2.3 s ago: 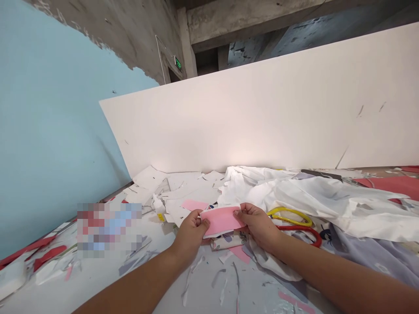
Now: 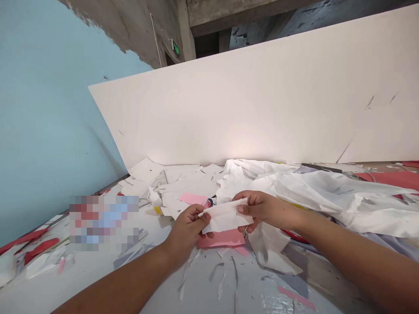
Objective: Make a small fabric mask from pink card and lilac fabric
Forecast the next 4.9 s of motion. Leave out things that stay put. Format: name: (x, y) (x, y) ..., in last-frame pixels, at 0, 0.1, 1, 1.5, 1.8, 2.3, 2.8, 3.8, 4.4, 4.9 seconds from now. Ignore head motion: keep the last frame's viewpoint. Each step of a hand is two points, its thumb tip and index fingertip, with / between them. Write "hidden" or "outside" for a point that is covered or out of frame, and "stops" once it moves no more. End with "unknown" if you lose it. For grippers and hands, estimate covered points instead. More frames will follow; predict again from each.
small white fabric piece: (226, 216) (223, 215) (221, 208) (220, 210) (220, 211) (221, 213) (221, 213) (231, 251) (244, 192) (243, 197)
left hand: (210, 212)/(210, 213) (208, 212)/(207, 213) (208, 210)/(205, 210) (207, 212)/(199, 207) (208, 217)/(201, 209) (208, 214)/(202, 207) (207, 212)/(201, 210) (218, 235)/(244, 236) (237, 186)/(249, 183) (236, 193)/(247, 193)
right hand: (238, 208)/(232, 207) (244, 214)/(239, 206) (236, 205)/(238, 202) (234, 205)/(238, 202) (236, 205)/(235, 203) (236, 207)/(236, 203) (238, 204)/(238, 203) (240, 210)/(236, 215) (256, 179)/(252, 178) (247, 187)/(249, 186)

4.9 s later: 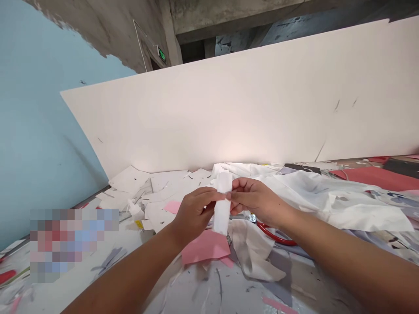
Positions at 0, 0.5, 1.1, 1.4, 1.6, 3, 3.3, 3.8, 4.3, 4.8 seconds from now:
small white fabric piece: (223, 205) (223, 192) (224, 205) (227, 195) (227, 201) (218, 202) (221, 201) (224, 200) (223, 202) (219, 224)
left hand: (216, 202)/(227, 200) (220, 199)/(220, 202) (218, 217)/(226, 216) (222, 216)/(231, 221) (224, 209)/(227, 214) (218, 194)/(212, 199) (217, 193)/(215, 192) (222, 210)/(217, 206) (218, 205)/(214, 199) (225, 213)/(220, 211)
right hand: (226, 195)/(229, 193) (224, 199)/(229, 198) (228, 188)/(235, 192) (229, 188)/(238, 188) (227, 188)/(231, 186) (224, 201)/(228, 201) (225, 199)/(229, 199) (226, 195)/(228, 196) (228, 192)/(228, 191) (218, 215)/(224, 208)

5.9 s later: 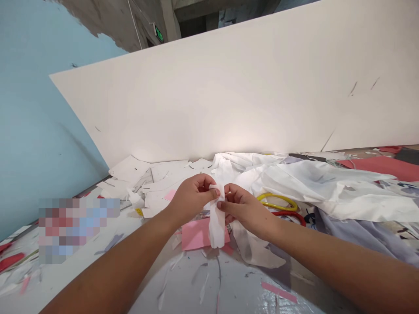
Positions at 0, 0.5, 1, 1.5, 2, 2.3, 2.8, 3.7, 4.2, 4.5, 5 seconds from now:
small white fabric piece: (217, 216) (218, 214) (220, 215) (225, 203) (222, 198) (224, 193) (227, 192) (222, 195) (222, 190) stops
left hand: (219, 191)/(215, 189) (217, 185)/(211, 186) (220, 189)/(217, 191) (225, 207)/(225, 210) (224, 199)/(223, 201) (215, 182)/(219, 188) (226, 204)/(221, 205) (215, 196)/(210, 198) (212, 192)/(210, 197) (210, 191)/(209, 194) (211, 190)/(209, 192)
right hand: (218, 204)/(221, 200) (222, 204)/(224, 200) (221, 202)/(226, 200) (228, 194)/(226, 188) (227, 193)/(225, 189) (226, 191)/(230, 191) (231, 190)/(233, 186) (230, 189)/(235, 190) (230, 188)/(235, 188) (233, 185)/(242, 185) (235, 181)/(241, 183)

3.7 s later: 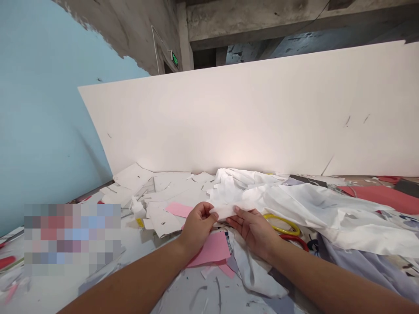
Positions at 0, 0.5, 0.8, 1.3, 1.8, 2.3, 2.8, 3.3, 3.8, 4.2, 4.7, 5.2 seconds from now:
small white fabric piece: (226, 212) (226, 207) (225, 207) (226, 205) (227, 200) (229, 195) (223, 190) (220, 193) (222, 196) (233, 217) stops
left hand: (219, 212)/(214, 214) (216, 208)/(213, 212) (214, 207)/(212, 209) (215, 206)/(212, 207) (214, 201)/(212, 202) (212, 196)/(209, 201) (223, 199)/(222, 201) (220, 199)/(219, 204) (219, 202)/(216, 206) (225, 217)/(221, 218) (223, 210)/(223, 210) (222, 208)/(224, 211)
right hand: (234, 206)/(239, 207) (234, 205)/(239, 206) (237, 202)/(246, 203) (239, 199)/(244, 201) (241, 195)/(246, 198) (245, 191)/(250, 193) (237, 192)/(245, 198) (236, 200)/(235, 207) (237, 198)/(237, 203) (232, 210)/(237, 211) (234, 212)/(235, 203) (236, 209)/(237, 206)

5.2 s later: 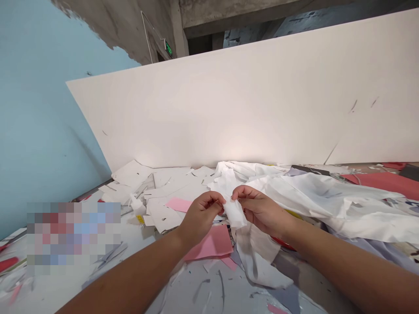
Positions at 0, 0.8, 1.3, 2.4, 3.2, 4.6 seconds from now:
small white fabric piece: (234, 213) (232, 218) (232, 232) (225, 207) (229, 210) (226, 206)
left hand: (223, 202)/(225, 205) (224, 202)/(226, 204) (232, 209)/(227, 208) (221, 200)/(221, 202) (214, 205)/(226, 207) (217, 208)/(217, 205)
right hand: (237, 203)/(238, 199) (229, 206)/(232, 204) (227, 219)/(240, 217) (231, 201)/(234, 200) (235, 203)/(239, 200) (240, 202)/(241, 200)

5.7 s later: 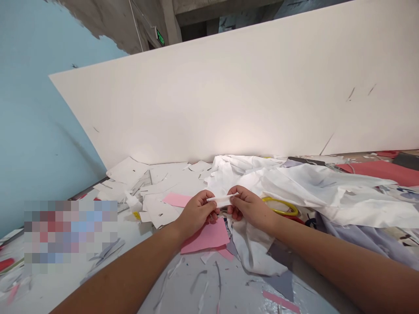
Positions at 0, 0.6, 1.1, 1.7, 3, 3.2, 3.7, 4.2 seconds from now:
red and yellow scissors: (278, 212) (278, 212) (278, 212) (278, 212) (278, 212) (278, 212) (263, 215) (273, 191)
left hand: (217, 203)/(216, 204) (215, 202)/(215, 203) (216, 201)/(215, 197) (215, 204)/(215, 203) (224, 204)/(223, 218) (223, 203)/(220, 217) (218, 201)/(220, 210) (214, 200)/(216, 206)
right hand: (230, 199)/(230, 199) (230, 199)/(231, 198) (235, 197)/(233, 193) (237, 199)/(234, 197) (232, 201)/(228, 202) (243, 190)/(238, 184) (276, 222)/(275, 220) (271, 204)/(277, 204)

